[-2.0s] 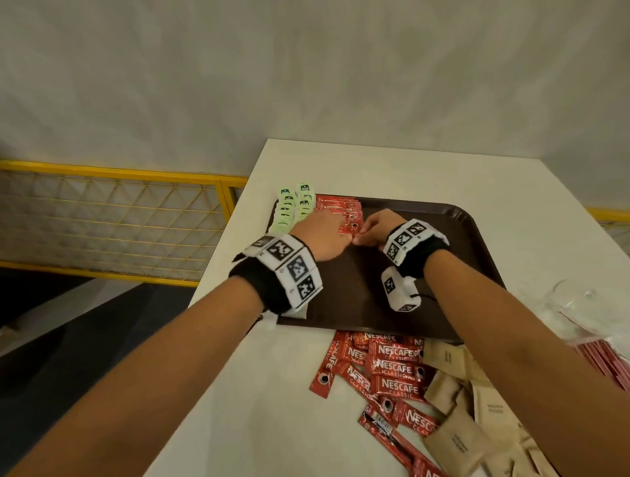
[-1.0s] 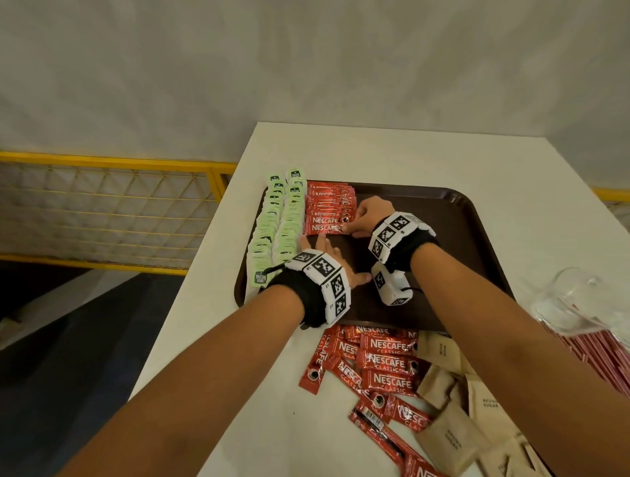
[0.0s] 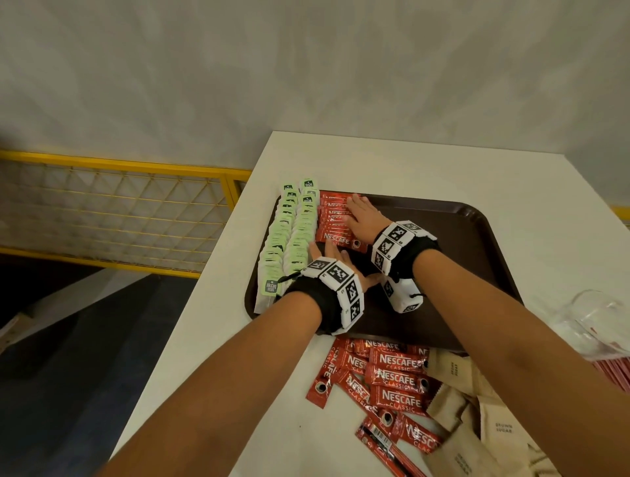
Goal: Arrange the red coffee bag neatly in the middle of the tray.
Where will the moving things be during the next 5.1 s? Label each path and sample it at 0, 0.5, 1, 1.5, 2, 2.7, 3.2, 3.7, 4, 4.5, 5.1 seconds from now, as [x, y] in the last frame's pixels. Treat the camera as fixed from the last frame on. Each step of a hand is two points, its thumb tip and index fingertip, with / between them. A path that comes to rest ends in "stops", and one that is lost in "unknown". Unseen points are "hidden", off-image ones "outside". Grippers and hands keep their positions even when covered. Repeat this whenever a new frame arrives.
bunch of red Nescafe sachets: [386, 380] [386, 380] [386, 380] [378, 373] [347, 386] [360, 402] [333, 376] [339, 354] [339, 341] [308, 323] [298, 314]
face-down red Nescafe sachet: [387, 450] [387, 450] [387, 450] [387, 450] [387, 450] [378, 464] [319, 416] [328, 422] [357, 451] stops
left hand: [382, 280]/[337, 245] [370, 269]/[339, 243] [379, 262]/[346, 228] [361, 373]/[329, 346] [331, 405]/[302, 375] outside/[337, 345] [316, 425]/[320, 365] [311, 389]/[316, 348] [302, 365]/[312, 349] [283, 350]/[300, 342] [303, 318]/[313, 320]
right hand: [344, 217]/[350, 200] [358, 199]/[369, 199] [372, 193]/[381, 181] [401, 391]/[395, 353] [354, 411]/[350, 344] outside/[394, 446] [350, 434]/[336, 375] [354, 387]/[347, 360] [366, 346]/[369, 335] [334, 285]/[324, 308] [299, 336]/[293, 334]

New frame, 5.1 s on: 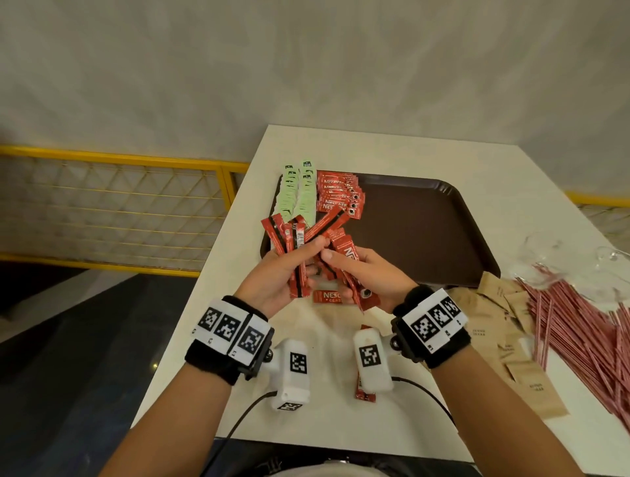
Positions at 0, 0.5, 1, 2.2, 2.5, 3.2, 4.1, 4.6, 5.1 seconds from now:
bunch of red Nescafe sachets: [313, 252] [315, 260] [308, 265] [280, 250] [277, 254] [265, 244] [272, 247] [266, 235] [276, 240]
red Nescafe sachet: hidden hidden hidden [303, 243] [308, 239] [345, 215] [337, 215] stops
red Nescafe sachet: hidden hidden hidden [300, 262] [302, 270] [293, 252] [299, 254] [290, 233] [315, 231]
left hand: [323, 240]/[331, 242] [321, 252]/[328, 256] [297, 239]/[302, 240] [288, 228]/[293, 226] [291, 231]/[292, 229] [273, 219]/[279, 223] [279, 220]/[288, 221] [269, 207]/[283, 210] [294, 221]/[296, 217]
right hand: [322, 250]/[312, 262] [325, 229]/[328, 224] [309, 265]/[310, 256] [307, 252]/[312, 256] [319, 245]/[315, 244] [364, 218]/[363, 214] [354, 210]/[364, 204] [302, 240]/[304, 239] [336, 229]/[328, 228]

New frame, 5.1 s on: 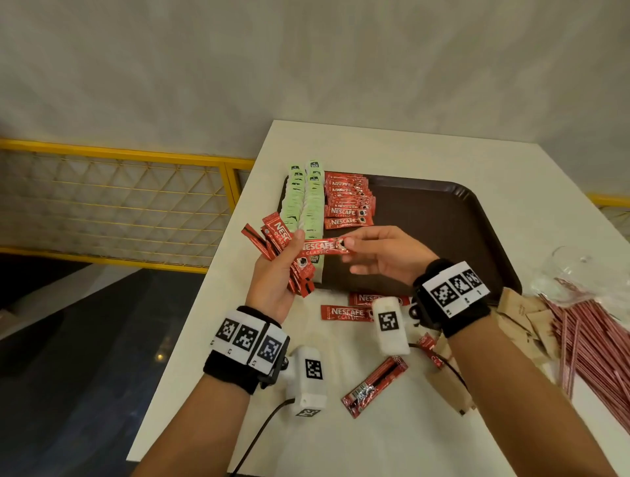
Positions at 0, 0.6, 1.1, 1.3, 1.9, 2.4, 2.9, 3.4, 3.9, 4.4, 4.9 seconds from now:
bunch of red Nescafe sachets: [282, 254] [270, 259] [270, 260] [268, 258] [272, 258] [270, 258] [282, 250] [283, 255] [282, 260] [272, 262] [275, 266]
red Nescafe sachet: [324, 246] [356, 220] [349, 219] [348, 221] [349, 224] [349, 224] [349, 224] [349, 224] [349, 224] hidden hidden
red Nescafe sachet: hidden hidden hidden hidden hidden hidden [281, 236] [290, 244] [316, 241] [352, 226] [347, 227]
left hand: [302, 234]/[303, 228] [291, 238]/[294, 244] [291, 239]/[295, 240] [288, 238]/[290, 236] [292, 239]/[294, 244] [290, 238]/[291, 242] [285, 220]/[301, 217] [299, 232]/[306, 224] [294, 229]/[306, 226] [282, 232]/[288, 238] [288, 236]/[291, 242]
right hand: [347, 243]/[338, 242] [372, 226]/[374, 221] [368, 227]/[370, 224] [368, 227]/[371, 219] [363, 191]/[369, 202] [370, 203]/[382, 201] [305, 249]/[307, 243] [310, 264]/[312, 264] [340, 248]/[334, 242] [370, 234]/[377, 233] [363, 233]/[372, 232]

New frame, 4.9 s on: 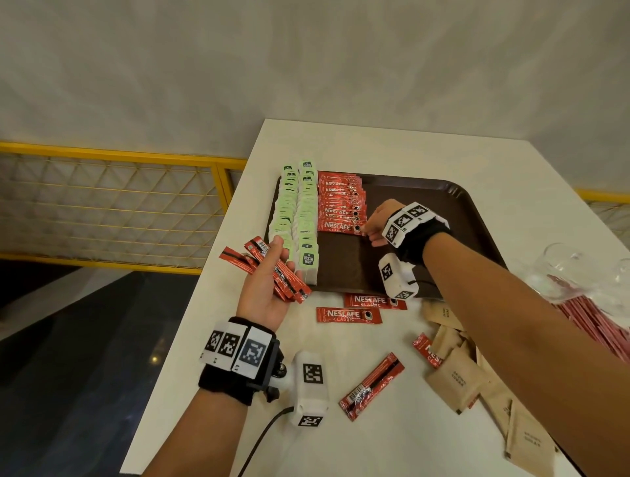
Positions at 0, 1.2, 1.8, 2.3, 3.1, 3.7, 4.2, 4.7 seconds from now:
bunch of red Nescafe sachets: [269, 269] [282, 268] [279, 269] [278, 269] [275, 271] [270, 270] [264, 273] [278, 274]
red Nescafe sachet: hidden [301, 247] [299, 249] [322, 234] [344, 229] [343, 240] [343, 240] hidden
red Nescafe sachet: hidden hidden hidden [295, 278] [293, 281] [331, 336] [326, 319] [317, 268]
left hand: [282, 238]/[285, 245] [290, 234]/[299, 227] [297, 236]/[297, 230] [292, 239]/[298, 236] [288, 242]/[293, 244] [286, 243]/[296, 256] [278, 243]/[286, 255] [309, 254]/[310, 249]
right hand: [358, 233]/[366, 232] [320, 257]/[322, 252] [330, 262]/[317, 257] [350, 240]/[347, 237] [360, 238]/[368, 235] [356, 219]/[364, 214] [323, 330]/[334, 319] [315, 277]/[322, 273]

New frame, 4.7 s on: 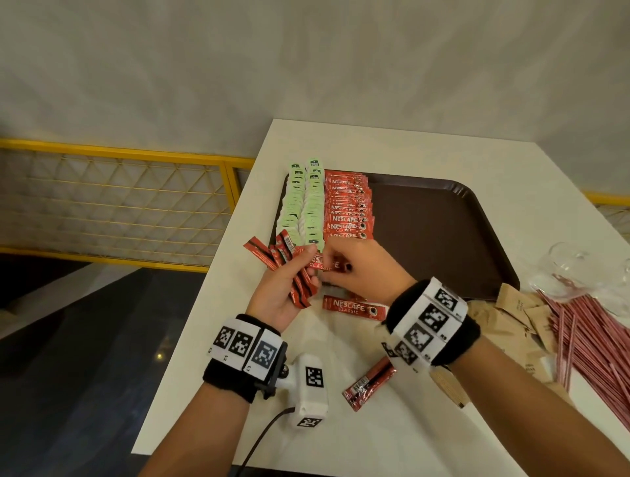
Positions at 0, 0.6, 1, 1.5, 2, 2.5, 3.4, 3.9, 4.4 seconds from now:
bunch of red Nescafe sachets: [285, 267] [272, 265] [267, 264] [273, 262] [284, 261] [287, 251] [268, 265] [267, 264] [274, 260]
red Nescafe sachet: [323, 262] [361, 236] [351, 233] [348, 231] [350, 237] hidden hidden hidden hidden
red Nescafe sachet: hidden hidden hidden hidden hidden [304, 238] [357, 239] [352, 240] [351, 244]
left hand: [316, 247]/[316, 243] [294, 239]/[297, 244] [289, 237]/[293, 239] [295, 237]/[296, 243] [294, 235]/[307, 242] [297, 223]/[317, 219] [292, 237]/[298, 236] [292, 236]/[297, 236] [279, 225]/[304, 231]
right hand: [321, 270]/[328, 266] [379, 234]/[378, 232] [368, 238]/[369, 235] [368, 235]/[370, 230] [367, 233]/[371, 227] [309, 262]/[319, 256] [372, 239]/[373, 233] [360, 243]/[367, 237] [342, 229]/[353, 228]

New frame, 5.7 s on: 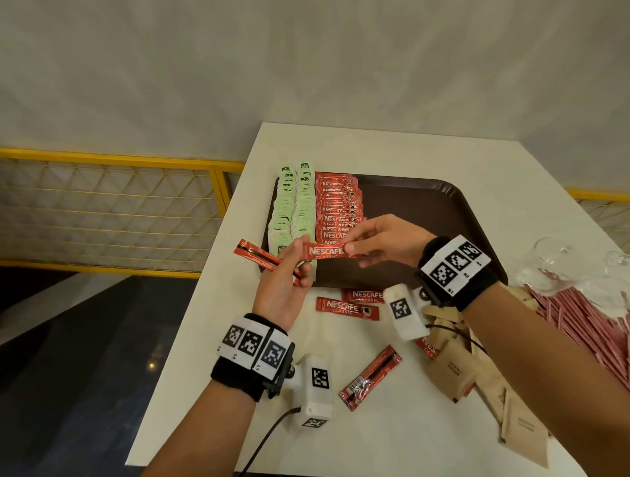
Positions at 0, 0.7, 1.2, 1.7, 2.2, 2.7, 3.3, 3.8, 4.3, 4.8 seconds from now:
red Nescafe sachet: [330, 251] [339, 242] [339, 245] hidden hidden hidden hidden hidden hidden hidden
red Nescafe sachet: [264, 258] [261, 261] [294, 245] [342, 241] [348, 256] [357, 249] [346, 246] stops
left hand: [300, 241]/[309, 236] [292, 243]/[302, 242] [330, 263]/[319, 242] [335, 256]/[337, 239] [332, 251]/[333, 236] [395, 292]/[371, 255] [388, 293]/[341, 253] [390, 293]/[345, 247] [367, 281]/[347, 247] [364, 280]/[353, 246]
right hand: [346, 249]/[342, 244] [352, 246]/[358, 240] [336, 221]/[349, 226] [347, 237]/[338, 228] [359, 255]/[355, 246] [358, 250]/[353, 245] [343, 246]/[345, 240] [363, 212]/[370, 204] [361, 245]/[348, 230] [360, 213]/[367, 213]

